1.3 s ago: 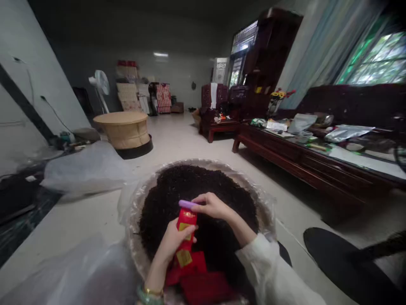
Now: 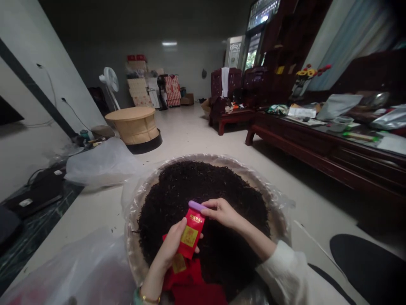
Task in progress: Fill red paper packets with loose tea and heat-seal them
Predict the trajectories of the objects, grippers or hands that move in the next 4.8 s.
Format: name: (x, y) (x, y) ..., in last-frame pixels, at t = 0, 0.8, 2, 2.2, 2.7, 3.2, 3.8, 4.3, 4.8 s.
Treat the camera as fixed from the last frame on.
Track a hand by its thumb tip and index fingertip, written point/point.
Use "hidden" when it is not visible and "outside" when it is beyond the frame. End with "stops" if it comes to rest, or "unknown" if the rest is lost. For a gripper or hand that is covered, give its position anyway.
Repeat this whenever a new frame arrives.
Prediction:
purple heat sealer: (202, 209) (197, 206) (198, 215) (198, 213) (206, 202) (212, 207) stops
red paper packet: (190, 235) (183, 235) (185, 242) (185, 239) (188, 232) (191, 245) (161, 239) outside outside
red paper packet: (180, 264) (180, 264) (180, 264) (180, 264) (180, 264) (180, 264) (180, 264) (178, 258) (183, 228)
left hand: (188, 216)/(197, 224) (180, 217)/(191, 224) (191, 210)/(192, 214) (194, 214)/(196, 214) (197, 222)/(197, 220) (198, 227)/(202, 228) (156, 222)/(178, 234) (77, 259)/(93, 256) (186, 220)/(188, 216)
right hand: (199, 212)/(196, 212) (194, 209)/(190, 208) (194, 217)/(191, 214) (194, 215)/(192, 211) (202, 199)/(202, 193) (194, 211)/(204, 222) (197, 201)/(189, 209) (180, 240)/(181, 237) (189, 211)/(182, 202)

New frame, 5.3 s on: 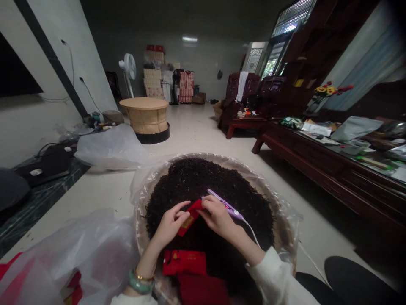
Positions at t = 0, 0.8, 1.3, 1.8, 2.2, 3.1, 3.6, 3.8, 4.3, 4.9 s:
red paper packet: (190, 219) (194, 218) (192, 207) (183, 204) (172, 199) (171, 197) (172, 198) (174, 198) (185, 198) (185, 194)
handful of loose dark tea: hidden hidden hidden hidden hidden hidden hidden (200, 195) (207, 185) (195, 185)
left hand: (191, 212)/(192, 203) (192, 211)/(194, 214) (185, 216)/(192, 197) (178, 209)/(183, 194) (175, 202)/(173, 189) (174, 200)/(171, 188) (176, 200)/(172, 188) (177, 201)/(175, 189) (186, 202)/(185, 189) (188, 198)/(186, 187)
right hand: (198, 209)/(196, 213) (189, 229)/(191, 233) (196, 199)/(184, 210) (186, 193)/(173, 205) (199, 203)/(196, 199) (177, 224)/(179, 199) (189, 208)/(188, 202) (194, 194)/(196, 192) (215, 171)/(204, 175) (206, 169)/(187, 170)

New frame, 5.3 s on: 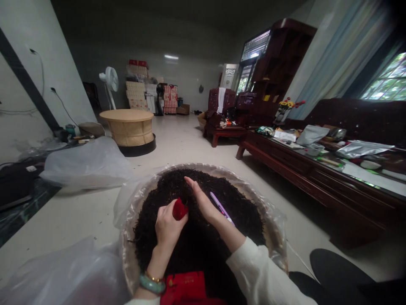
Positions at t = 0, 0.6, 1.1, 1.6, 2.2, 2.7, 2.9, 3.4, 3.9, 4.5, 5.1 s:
red paper packet: (180, 209) (182, 207) (184, 209) (185, 215) (186, 218) (189, 217) (190, 221) (185, 218) (187, 217) (185, 218) (182, 218)
left hand: (183, 210)/(179, 201) (187, 210)/(178, 198) (190, 218)/(180, 200) (191, 225)/(185, 209) (193, 226)/(189, 213) (191, 235)/(190, 214) (194, 230)/(191, 211) (191, 222)/(188, 213) stops
right hand: (192, 182)/(181, 178) (187, 197)/(181, 192) (191, 200)/(182, 190) (192, 200)/(181, 192) (187, 208)/(189, 203) (192, 199)/(198, 203) (189, 205)/(192, 205) (189, 213)/(186, 205) (194, 201)/(190, 202) (189, 213)/(187, 210) (187, 214)/(188, 210)

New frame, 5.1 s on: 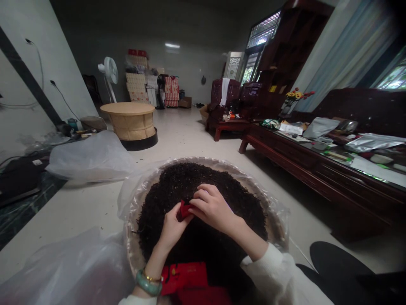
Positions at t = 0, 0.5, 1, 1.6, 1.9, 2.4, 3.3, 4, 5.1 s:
purple heat sealer: (223, 195) (223, 195) (223, 195) (223, 195) (223, 195) (223, 195) (216, 196) (207, 207) (216, 197)
red paper packet: (184, 211) (193, 207) (195, 215) (196, 222) (197, 223) (192, 223) (189, 217) (191, 226) (194, 224)
left hand: (193, 213)/(191, 208) (197, 221)/(195, 210) (200, 221)/(197, 205) (202, 214)/(199, 204) (203, 227)/(200, 211) (200, 222)/(198, 209) (195, 210)/(194, 207) (200, 218)/(199, 213) (193, 207)/(198, 210)
right hand: (189, 207)/(190, 203) (194, 191)/(195, 196) (189, 200)/(198, 208) (183, 200)/(192, 199) (183, 197)/(194, 201) (180, 196)/(192, 205) (215, 204)/(215, 196) (207, 216)/(195, 202) (209, 205)/(201, 195)

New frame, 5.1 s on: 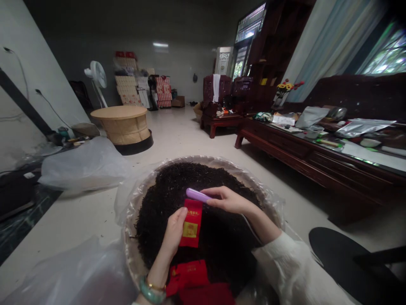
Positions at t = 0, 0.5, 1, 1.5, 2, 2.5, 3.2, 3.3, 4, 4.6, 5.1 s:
purple heat sealer: (202, 197) (198, 205) (198, 206) (198, 205) (197, 206) (203, 194) (203, 200) (203, 201) (215, 209) (216, 211) (217, 213)
red paper packet: (191, 225) (191, 227) (190, 229) (192, 231) (191, 232) (193, 220) (194, 223) (194, 223) (191, 225) (193, 236) (189, 227)
left hand: (188, 207)/(194, 210) (189, 209)/(193, 214) (191, 201)/(191, 202) (191, 202)/(193, 202) (191, 202)/(192, 204) (200, 216)/(197, 214) (202, 215)/(199, 212) (202, 216)/(199, 212) (199, 219)/(196, 216) (202, 228)/(199, 224) (194, 225)/(194, 222)
right hand: (204, 204)/(196, 195) (200, 208)/(192, 203) (198, 209)/(192, 205) (191, 205)/(192, 207) (191, 205)/(192, 210) (200, 195)/(198, 197) (197, 199)/(196, 201) (197, 199)/(196, 200) (205, 197)/(205, 195) (188, 204)/(197, 211) (198, 198)/(199, 207)

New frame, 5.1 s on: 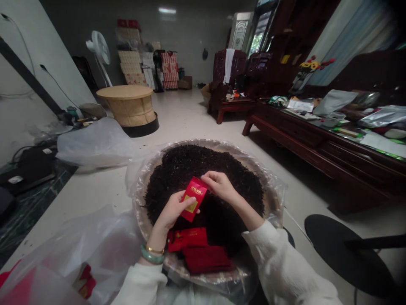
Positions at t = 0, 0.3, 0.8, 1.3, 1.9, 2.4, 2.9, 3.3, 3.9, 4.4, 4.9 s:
red paper packet: (192, 200) (184, 190) (120, 219) hidden hidden hidden hidden hidden hidden hidden hidden
red paper packet: (188, 238) (188, 238) (182, 241) (187, 205) (189, 203) (191, 212) (193, 189) (189, 193) (189, 191) (161, 183) (161, 184)
left hand: (198, 198)/(197, 196) (185, 186)/(188, 185) (124, 198)/(132, 203) (182, 193)/(184, 187) (193, 197)/(188, 183) (197, 203)/(198, 200) (186, 190)/(189, 183) (180, 186)/(185, 180) (185, 196)/(185, 178) (165, 189)/(158, 176) (167, 188)/(159, 178)
right hand: (202, 176)/(203, 184) (193, 232)/(194, 231) (194, 236)/(191, 238) (200, 204)/(195, 205) (193, 190)/(190, 178) (196, 193)/(197, 197) (199, 196)/(194, 193) (197, 193)/(188, 192) (189, 179)/(178, 190) (175, 198)/(175, 179) (181, 208)/(183, 195)

